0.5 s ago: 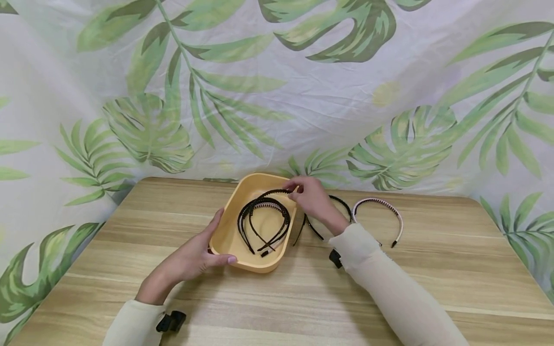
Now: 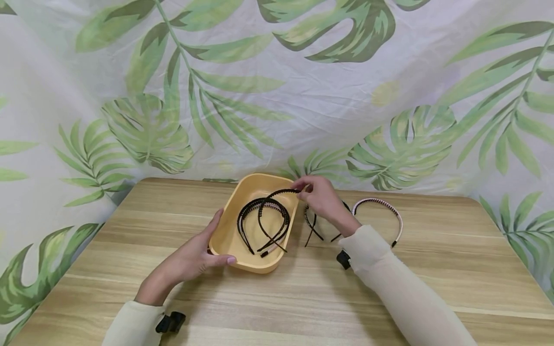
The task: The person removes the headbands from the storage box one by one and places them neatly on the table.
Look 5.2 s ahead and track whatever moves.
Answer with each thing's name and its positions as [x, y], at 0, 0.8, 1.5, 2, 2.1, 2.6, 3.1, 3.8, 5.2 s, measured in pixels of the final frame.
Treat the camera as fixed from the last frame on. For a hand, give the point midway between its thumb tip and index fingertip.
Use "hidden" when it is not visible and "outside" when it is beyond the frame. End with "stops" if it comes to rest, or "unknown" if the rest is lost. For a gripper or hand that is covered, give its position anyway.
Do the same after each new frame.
black braided headband: [287, 215] [310, 215] [341, 217] [370, 217] [375, 217] [396, 216] [416, 217] [427, 219] [431, 224]
right hand: [284, 191] [306, 192] [336, 193] [363, 193] [368, 193] [391, 194] [410, 196] [425, 199] [430, 206]

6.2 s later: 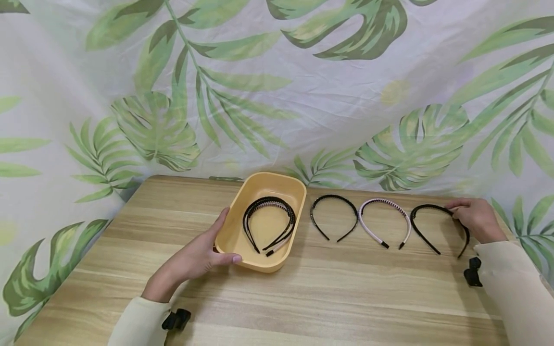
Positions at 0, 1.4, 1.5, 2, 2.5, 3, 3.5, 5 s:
right hand: [440, 208] [413, 197] [408, 196] [386, 197] [369, 197] [351, 197] [330, 199] [274, 199]

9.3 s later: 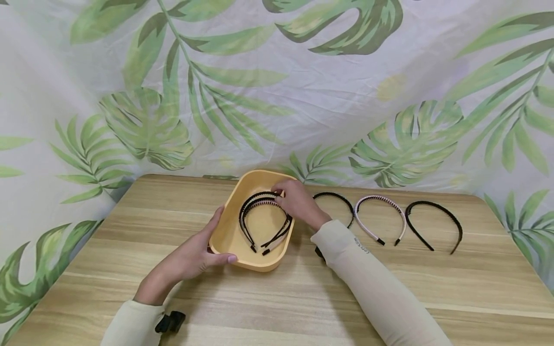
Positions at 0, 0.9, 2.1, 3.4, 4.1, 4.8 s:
black toothed headband: [265, 218] [267, 216] [263, 214] [285, 218] [304, 227] [323, 241]
right hand: [263, 194] [264, 192] [261, 192] [286, 195] [306, 204] [323, 216]

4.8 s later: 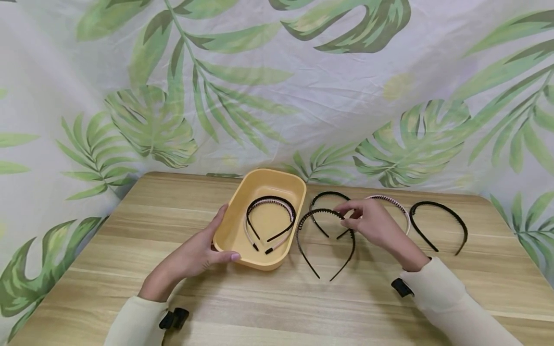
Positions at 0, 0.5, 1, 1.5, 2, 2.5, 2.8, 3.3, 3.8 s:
black toothed headband: [326, 240] [331, 251] [333, 262] [335, 268] stops
right hand: [326, 216] [331, 228] [334, 238] [333, 244] [333, 247] [332, 247] [331, 246] [331, 246] [330, 236]

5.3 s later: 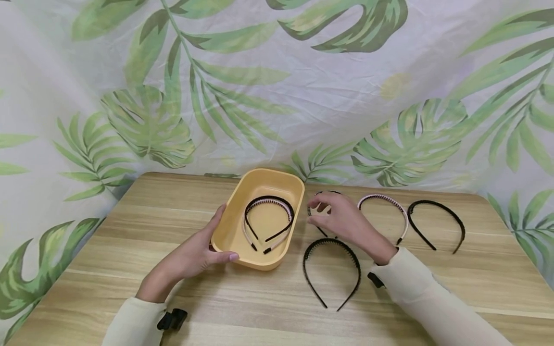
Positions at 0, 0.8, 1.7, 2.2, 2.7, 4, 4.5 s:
right hand: [295, 212] [278, 201] [266, 196] stops

